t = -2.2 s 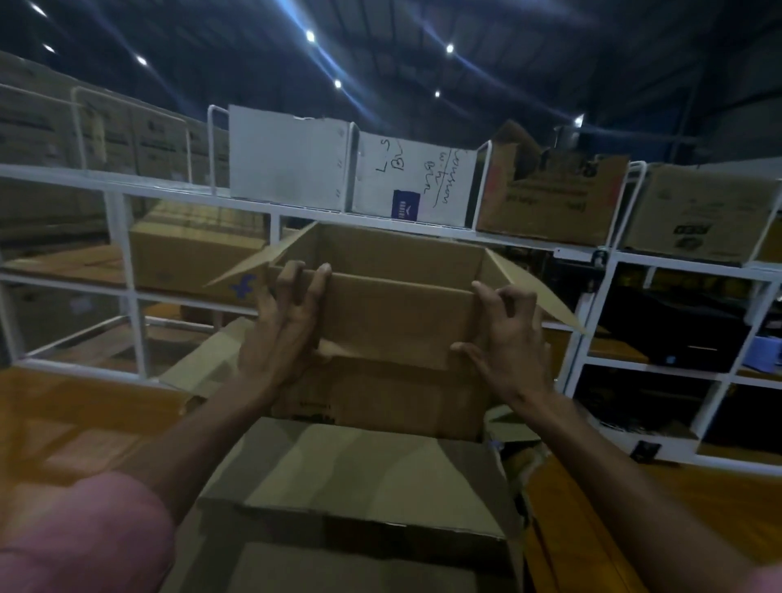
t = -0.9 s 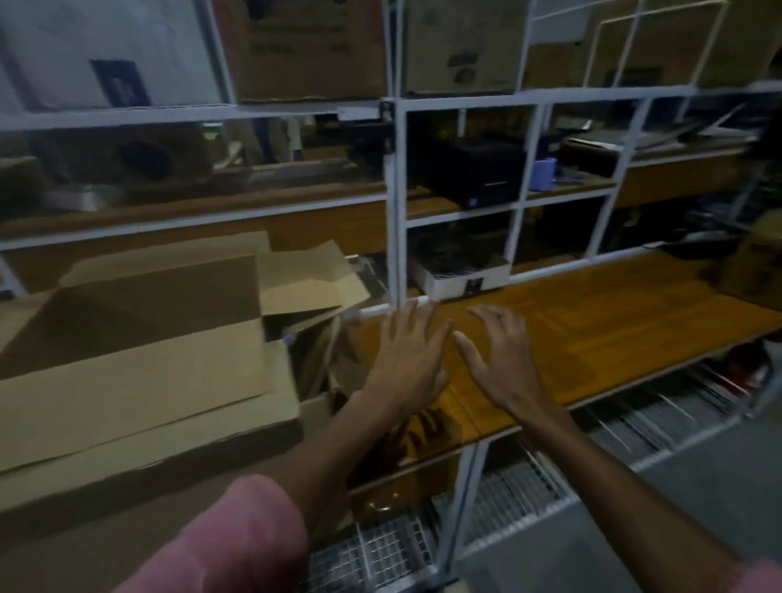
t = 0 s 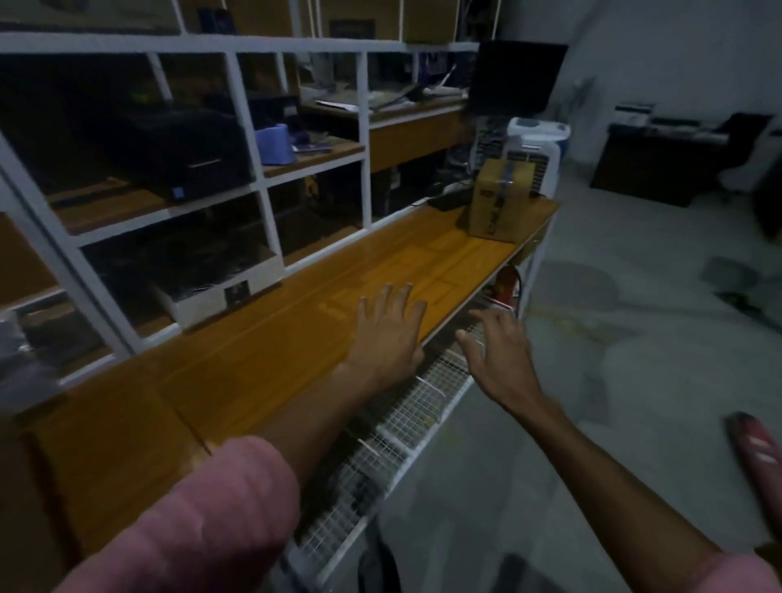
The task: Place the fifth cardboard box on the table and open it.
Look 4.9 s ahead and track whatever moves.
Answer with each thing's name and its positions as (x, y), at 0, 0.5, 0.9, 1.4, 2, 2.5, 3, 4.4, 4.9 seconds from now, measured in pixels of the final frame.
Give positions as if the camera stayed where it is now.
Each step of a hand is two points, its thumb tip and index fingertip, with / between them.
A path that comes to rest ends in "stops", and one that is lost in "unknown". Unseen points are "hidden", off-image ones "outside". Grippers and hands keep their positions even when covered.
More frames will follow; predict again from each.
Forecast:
yellow baby wash cardboard box: (502, 199) (502, 199) (502, 199) (502, 199) (501, 191) (485, 189) (466, 215) (395, 248) (311, 312)
left hand: (417, 346)/(421, 300) (409, 298)/(410, 268) (446, 280)/(446, 256) (489, 236)/(489, 216) (496, 199)/(495, 179) (468, 212)/(463, 203) (483, 184)/(476, 180) (403, 243)/(382, 240) (303, 316)/(279, 329)
right hand: (461, 332)/(470, 318) (438, 283)/(446, 274) (465, 260)/(472, 253) (494, 220)/(497, 216) (495, 196)/(504, 182) (478, 223)/(482, 220) (499, 205)/(497, 208) (434, 231)/(437, 214) (348, 300)/(341, 261)

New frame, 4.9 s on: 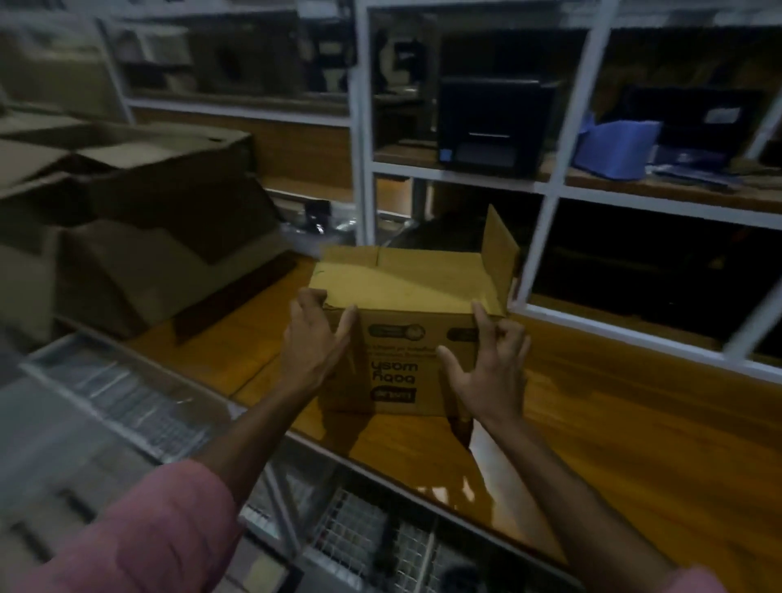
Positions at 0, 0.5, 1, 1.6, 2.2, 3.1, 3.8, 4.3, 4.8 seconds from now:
yellow baby wash cardboard box: (406, 328) (262, 299) (263, 280) (275, 278) (295, 294) (313, 302) (311, 300) (293, 290) (314, 297)
left hand: (351, 307)/(323, 295) (198, 279)/(188, 260) (218, 244)/(228, 246) (232, 240)/(245, 235) (237, 248)/(263, 238) (263, 256)/(284, 246) (262, 251)/(284, 236) (256, 228)/(237, 235) (242, 301)/(272, 263)
right hand: (438, 353)/(475, 304) (281, 316)/(294, 280) (264, 278)/(288, 267) (255, 260)/(278, 268) (285, 262)/(299, 278) (356, 267)/(357, 286) (327, 262)/(346, 259) (278, 239)/(284, 251) (273, 296)/(281, 287)

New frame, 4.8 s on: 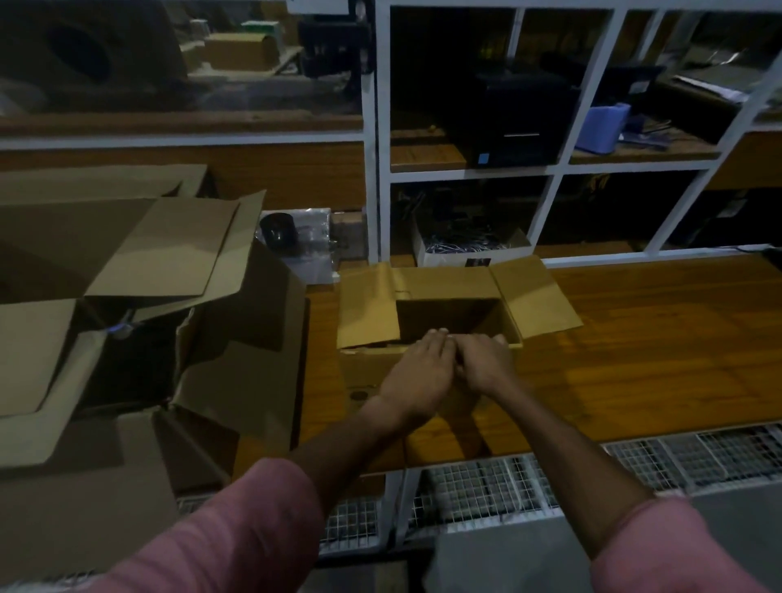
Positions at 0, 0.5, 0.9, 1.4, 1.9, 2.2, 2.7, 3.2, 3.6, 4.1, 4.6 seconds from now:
yellow baby wash cardboard box: (428, 336) (425, 333) (427, 335) (422, 342) (422, 345) (417, 337) (421, 338) (425, 335) (445, 341) (457, 334) (457, 315)
left hand: (445, 381)/(452, 332) (353, 331)/(339, 322) (354, 341)/(342, 323) (348, 349)/(332, 324) (364, 324)/(341, 307) (359, 324)/(340, 304) (358, 325)/(336, 298) (355, 321)/(342, 309) (368, 356)/(341, 336) (410, 369)/(379, 326) (443, 356)/(387, 289)
right hand: (448, 360)/(441, 347) (438, 359)/(437, 354) (438, 361)/(436, 358) (439, 369)/(444, 375) (426, 333)/(437, 360) (414, 288)/(425, 253) (423, 286)/(419, 270) (415, 309)/(422, 282) (454, 362)/(463, 352) (495, 375)/(535, 356) (495, 355)/(540, 300)

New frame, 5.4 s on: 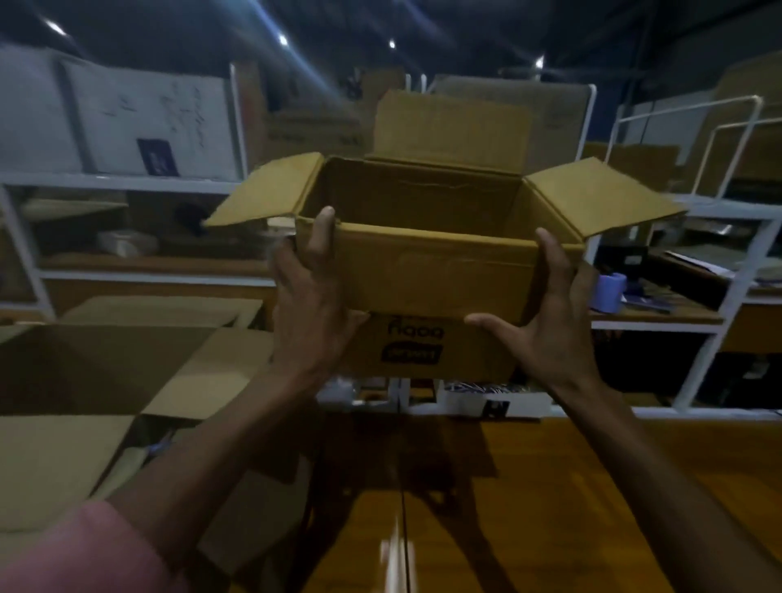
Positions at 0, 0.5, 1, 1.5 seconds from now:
yellow baby wash cardboard box: (430, 257) (126, 208) outside outside
right hand: (469, 315)/(542, 228) (174, 274)/(247, 170) outside/(16, 259) (15, 432)/(83, 348)

